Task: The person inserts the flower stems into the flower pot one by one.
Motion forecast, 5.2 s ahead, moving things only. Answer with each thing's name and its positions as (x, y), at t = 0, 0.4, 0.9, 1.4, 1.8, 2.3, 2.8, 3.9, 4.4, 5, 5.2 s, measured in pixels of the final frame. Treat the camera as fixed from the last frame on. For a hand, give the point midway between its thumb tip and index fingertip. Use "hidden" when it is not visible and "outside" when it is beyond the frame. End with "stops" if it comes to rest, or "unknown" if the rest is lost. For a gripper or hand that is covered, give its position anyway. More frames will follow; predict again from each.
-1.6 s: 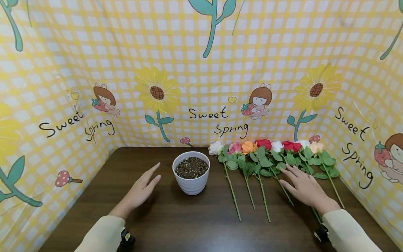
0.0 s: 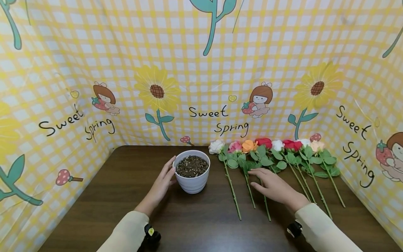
white rose with pale pink center: (225, 164) (225, 164) (225, 164) (225, 164) (225, 164) (225, 164) (226, 159) (218, 125) (210, 112) (200, 104) (195, 106)
right hand: (242, 177) (231, 180) (225, 182) (222, 181) (222, 182) (222, 183) (224, 177) (216, 155) (205, 144) (191, 136) (186, 136)

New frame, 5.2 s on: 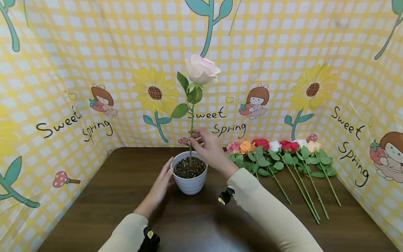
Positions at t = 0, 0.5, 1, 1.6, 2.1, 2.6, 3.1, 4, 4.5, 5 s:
white rose with pale pink center: (193, 107) (184, 112) (180, 114) (178, 117) (179, 121) (178, 123) stops
right hand: (184, 137) (176, 138) (173, 140) (172, 144) (175, 148) (174, 151) (175, 152) (174, 155) (173, 155) (173, 152)

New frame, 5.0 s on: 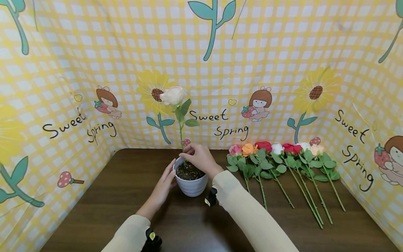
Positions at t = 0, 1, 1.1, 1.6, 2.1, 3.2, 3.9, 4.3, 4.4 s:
pink rose: (244, 171) (244, 171) (244, 171) (244, 171) (244, 171) (241, 171) (233, 148) (226, 129) (225, 127)
right hand: (176, 153) (203, 152) (206, 154) (225, 165) (237, 181) (238, 184) (228, 164) (219, 149) (218, 148)

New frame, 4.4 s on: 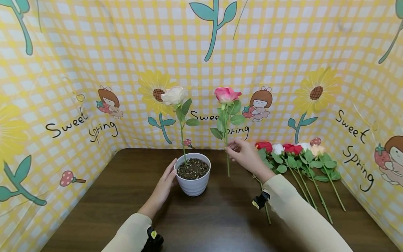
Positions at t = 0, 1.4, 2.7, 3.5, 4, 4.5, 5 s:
pink rose: (226, 125) (199, 121) (195, 129) (192, 133) stops
right hand: (219, 148) (190, 139) (186, 147) (185, 152) (185, 154) stops

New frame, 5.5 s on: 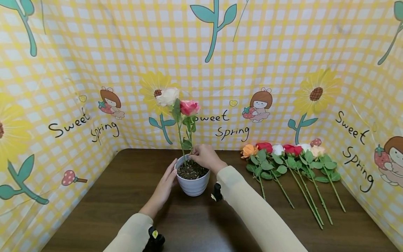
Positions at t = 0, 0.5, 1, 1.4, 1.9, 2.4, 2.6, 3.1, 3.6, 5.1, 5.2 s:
right hand: (185, 157) (184, 157) (183, 155) (184, 154) (189, 152) (202, 154) (209, 156) (229, 163) (244, 175) (252, 189) (251, 188)

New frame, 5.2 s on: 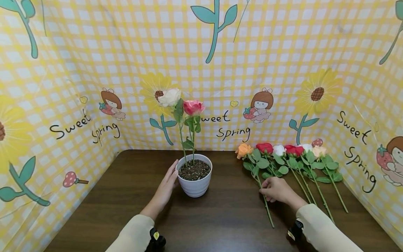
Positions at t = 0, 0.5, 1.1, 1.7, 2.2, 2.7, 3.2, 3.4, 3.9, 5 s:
orange rose: (256, 174) (253, 166) (247, 148) (232, 130) (220, 120) (214, 107) (210, 110) (206, 113) (202, 118) (197, 123)
right hand: (253, 189) (249, 180) (241, 167) (225, 152) (213, 144) (206, 136) (198, 134) (195, 136) (194, 139) (192, 146)

